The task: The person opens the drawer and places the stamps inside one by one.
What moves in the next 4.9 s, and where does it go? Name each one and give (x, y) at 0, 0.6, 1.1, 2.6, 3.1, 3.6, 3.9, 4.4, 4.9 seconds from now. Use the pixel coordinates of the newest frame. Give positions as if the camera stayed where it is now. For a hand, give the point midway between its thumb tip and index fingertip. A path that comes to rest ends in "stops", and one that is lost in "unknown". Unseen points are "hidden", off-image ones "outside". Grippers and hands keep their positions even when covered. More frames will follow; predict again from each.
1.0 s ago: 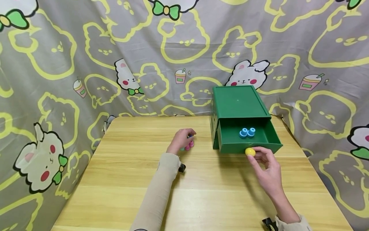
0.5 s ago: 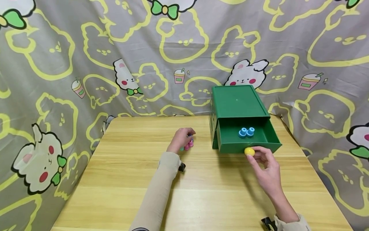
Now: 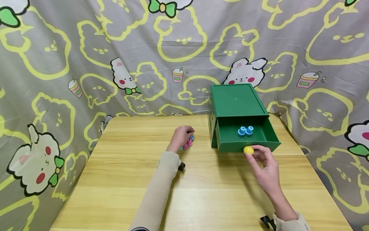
small blue stamp: (191, 137) (193, 133) (197, 130) (213, 122) (216, 120) (227, 124) (231, 126) (232, 131) (234, 130)
left hand: (194, 133) (195, 128) (198, 126) (213, 119) (216, 118) (227, 122) (233, 124) (237, 127) (238, 128)

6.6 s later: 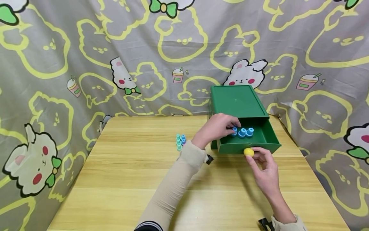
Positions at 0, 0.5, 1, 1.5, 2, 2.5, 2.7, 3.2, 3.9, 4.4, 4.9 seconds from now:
small blue stamp: (183, 137) (183, 137) (183, 137) (183, 137) (184, 137) (184, 135) (184, 133) (183, 127) (187, 122) (195, 119) (200, 119)
left hand: (240, 130) (220, 115) (192, 127) (185, 134) (186, 134) (185, 130) (184, 128) (183, 123) (190, 120) (199, 117) (205, 117)

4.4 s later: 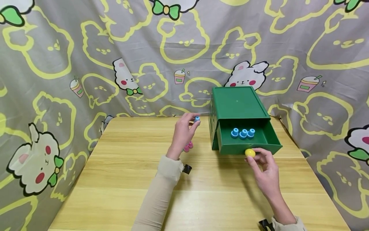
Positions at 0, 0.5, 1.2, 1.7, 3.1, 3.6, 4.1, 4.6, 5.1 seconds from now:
small blue stamp: (197, 119) (203, 119) (216, 120) (227, 122) (231, 133) (233, 134) stops
left hand: (201, 118) (207, 118) (220, 119) (232, 122) (235, 133) stops

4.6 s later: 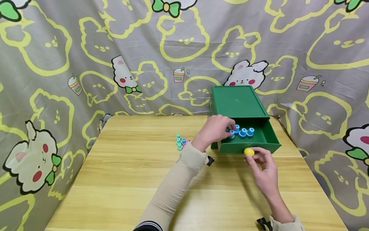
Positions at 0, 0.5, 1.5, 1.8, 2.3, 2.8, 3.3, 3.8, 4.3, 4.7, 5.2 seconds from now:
left hand: (236, 133) (237, 133) (235, 122) (231, 120) (215, 118) (191, 118) (183, 131) (184, 139) (186, 140) (186, 141) (187, 136)

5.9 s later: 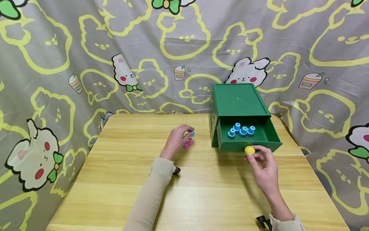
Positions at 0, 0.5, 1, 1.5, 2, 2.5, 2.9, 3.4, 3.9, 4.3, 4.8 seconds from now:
small blue stamp: (192, 133) (199, 132) (197, 132) (199, 122) (221, 123) (230, 125) (240, 129) (242, 133) (241, 135) stops
left hand: (194, 132) (201, 131) (199, 132) (200, 122) (221, 123) (233, 125) (241, 128) (246, 132) (245, 135) stops

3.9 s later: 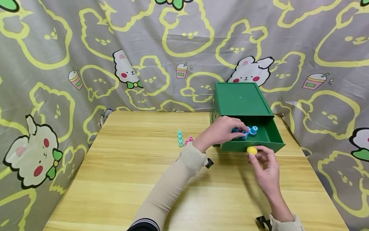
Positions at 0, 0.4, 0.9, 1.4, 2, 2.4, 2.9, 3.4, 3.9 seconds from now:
left hand: (248, 135) (247, 136) (247, 137) (246, 137) (249, 131) (233, 103) (227, 106) stops

